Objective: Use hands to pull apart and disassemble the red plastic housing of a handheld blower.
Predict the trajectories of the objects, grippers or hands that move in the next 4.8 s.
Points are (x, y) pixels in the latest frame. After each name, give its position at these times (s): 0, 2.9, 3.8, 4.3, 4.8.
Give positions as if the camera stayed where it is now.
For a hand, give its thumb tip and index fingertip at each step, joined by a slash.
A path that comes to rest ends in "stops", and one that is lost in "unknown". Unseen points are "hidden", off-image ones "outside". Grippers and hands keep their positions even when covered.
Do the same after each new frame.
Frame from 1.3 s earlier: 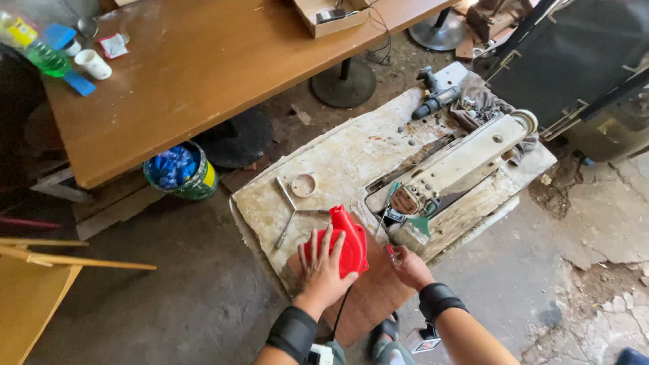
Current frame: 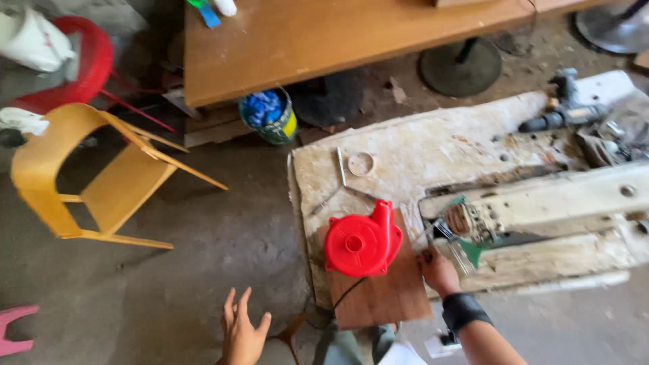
red plastic handheld blower: (361, 243) (361, 243) (361, 243) (364, 249) (355, 257)
left hand: (269, 321)/(249, 291) outside (329, 229)/(329, 215) (353, 259)/(353, 220) (279, 287)/(274, 257)
right hand: (421, 259)/(426, 256) (472, 299)/(483, 288) (466, 318)/(475, 311) (427, 265)/(434, 263) (416, 253)/(424, 253)

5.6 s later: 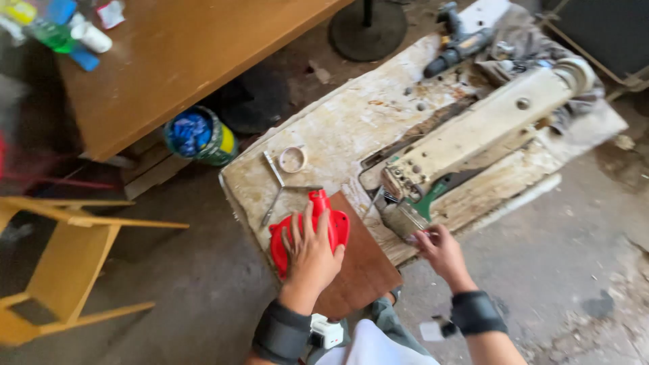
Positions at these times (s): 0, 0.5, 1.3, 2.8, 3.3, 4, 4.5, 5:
red plastic handheld blower: (309, 235) (317, 229) (319, 235) (325, 243) stops
small red-handled screwdriver: (430, 236) (414, 240) (364, 242) (347, 238) (353, 242) (346, 234) (337, 237) (355, 244)
left hand: (341, 248)/(322, 210) (327, 247)/(286, 205) (309, 259)/(298, 207) (314, 268)/(311, 220) (313, 267)/(309, 219) (313, 267)/(308, 219) (313, 266)/(308, 220) (312, 271)/(310, 225)
right hand: (419, 234)/(422, 236) (415, 237)/(411, 236) (352, 245)/(357, 235) (336, 237)/(345, 228) (340, 241)/(348, 231) (341, 228)/(344, 234) (331, 241)/(337, 231) (346, 250)/(358, 239)

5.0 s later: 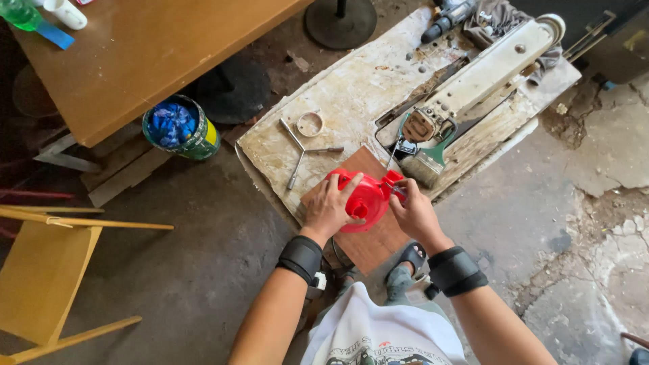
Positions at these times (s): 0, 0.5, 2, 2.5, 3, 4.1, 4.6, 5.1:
small red-handled screwdriver: (398, 191) (396, 195) (389, 194) (387, 193) (387, 194) (386, 195) (381, 192) (389, 197)
left hand: (362, 223)/(360, 173) (373, 212)/(358, 175) (377, 213)/(361, 179) (376, 216)/(361, 182) (375, 214)/(361, 180) (375, 222)/(358, 184) (381, 216)/(364, 187) (378, 215)/(363, 185)
right hand: (391, 196)/(398, 186) (389, 195)/(394, 189) (395, 184)/(386, 201) (385, 188)/(385, 191) (382, 197)/(386, 189) (384, 193)/(385, 194) (383, 190)/(384, 190) (387, 192)/(390, 190)

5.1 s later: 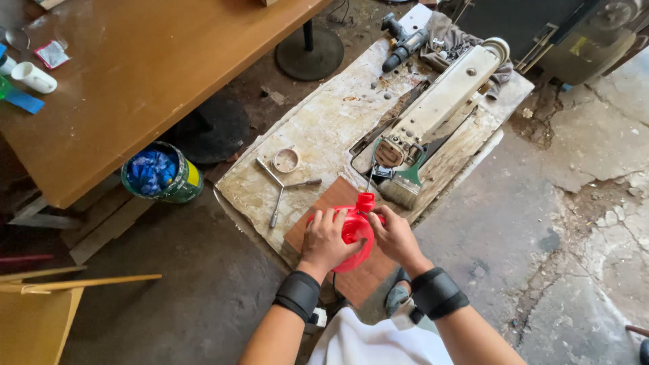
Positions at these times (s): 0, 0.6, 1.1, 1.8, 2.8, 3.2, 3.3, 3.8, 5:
left hand: (365, 237)/(346, 209) (365, 238)/(346, 209) (365, 239)/(345, 209) (364, 237)/(346, 208) (368, 234)/(359, 205) stops
right hand: (371, 213)/(374, 210) (371, 204)/(368, 221) (364, 222)/(366, 211) (369, 219)/(375, 211) (377, 217)/(384, 208) (372, 213)/(381, 208) (372, 213)/(380, 210) (372, 218)/(376, 207) (371, 210)/(376, 228)

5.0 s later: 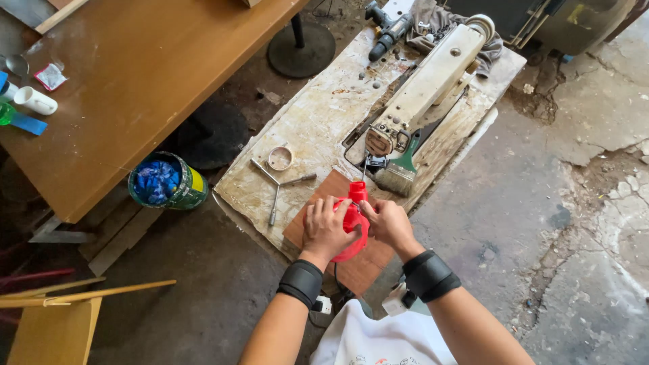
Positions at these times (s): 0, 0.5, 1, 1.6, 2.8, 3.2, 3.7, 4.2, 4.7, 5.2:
small red-handled screwdriver: (365, 209) (366, 204) (373, 206) (375, 204) (379, 207) (371, 210) (370, 205) (370, 206) (355, 204) (351, 204)
right hand: (361, 201)/(369, 218) (359, 204)/(365, 203) (362, 204)/(373, 200) (364, 201)/(375, 201) (371, 209)/(382, 200) (362, 206)/(373, 207) (361, 200)/(368, 203) (364, 207)/(371, 195) (356, 209)/(352, 198) (351, 208)/(351, 199)

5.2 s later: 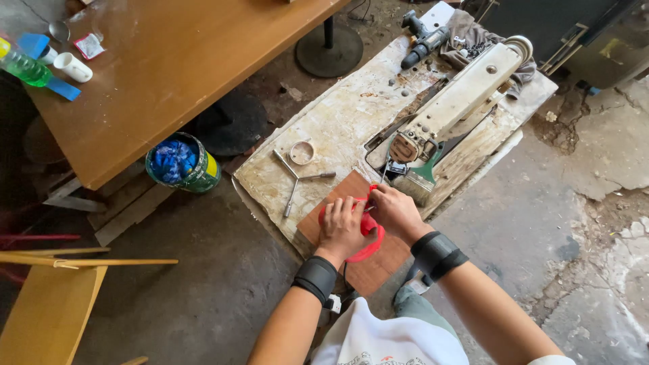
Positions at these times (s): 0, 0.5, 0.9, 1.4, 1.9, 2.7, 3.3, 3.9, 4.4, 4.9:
small red-handled screwdriver: (370, 207) (388, 209) (386, 210) (385, 211) (381, 212) (380, 211) (382, 213) (379, 213) (384, 209) (392, 208)
right hand: (370, 211)/(371, 202) (379, 215)/(386, 204) (384, 214)/(387, 210) (382, 210)/(384, 211) (381, 207)/(381, 216) (381, 208)/(383, 207) (377, 216)/(376, 205) (382, 203)/(382, 207) (382, 217)/(381, 205) (383, 208)/(393, 201)

